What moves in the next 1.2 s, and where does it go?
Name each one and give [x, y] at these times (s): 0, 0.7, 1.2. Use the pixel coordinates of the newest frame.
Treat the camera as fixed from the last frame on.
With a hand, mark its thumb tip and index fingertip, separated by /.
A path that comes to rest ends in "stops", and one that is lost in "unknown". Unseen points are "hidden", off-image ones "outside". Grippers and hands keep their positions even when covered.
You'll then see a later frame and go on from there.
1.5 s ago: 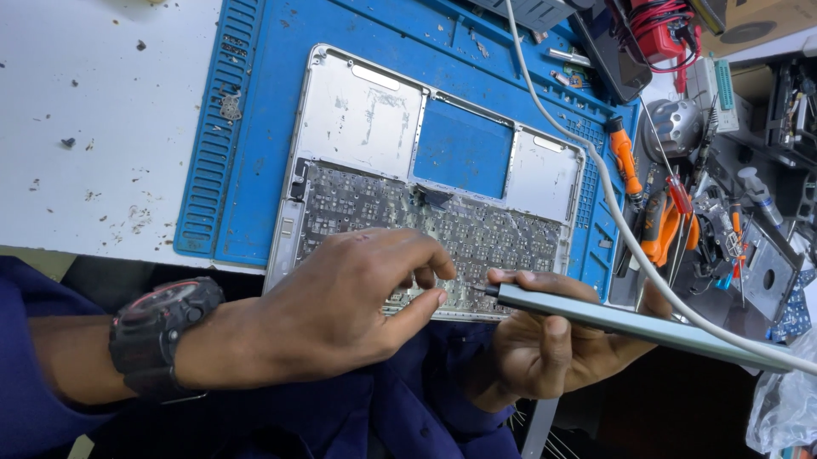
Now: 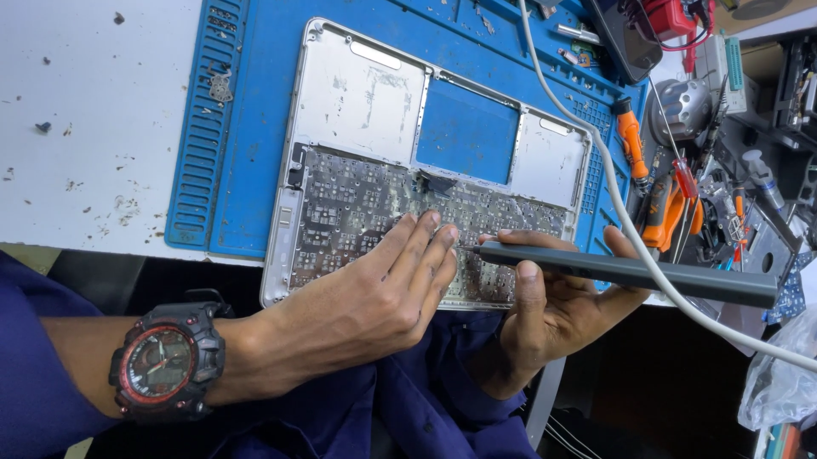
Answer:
grey electric screwdriver: [623, 272] [603, 304] [603, 293]
right hand: [532, 261]/[612, 241] [499, 271]/[559, 269] [498, 270]/[543, 257]

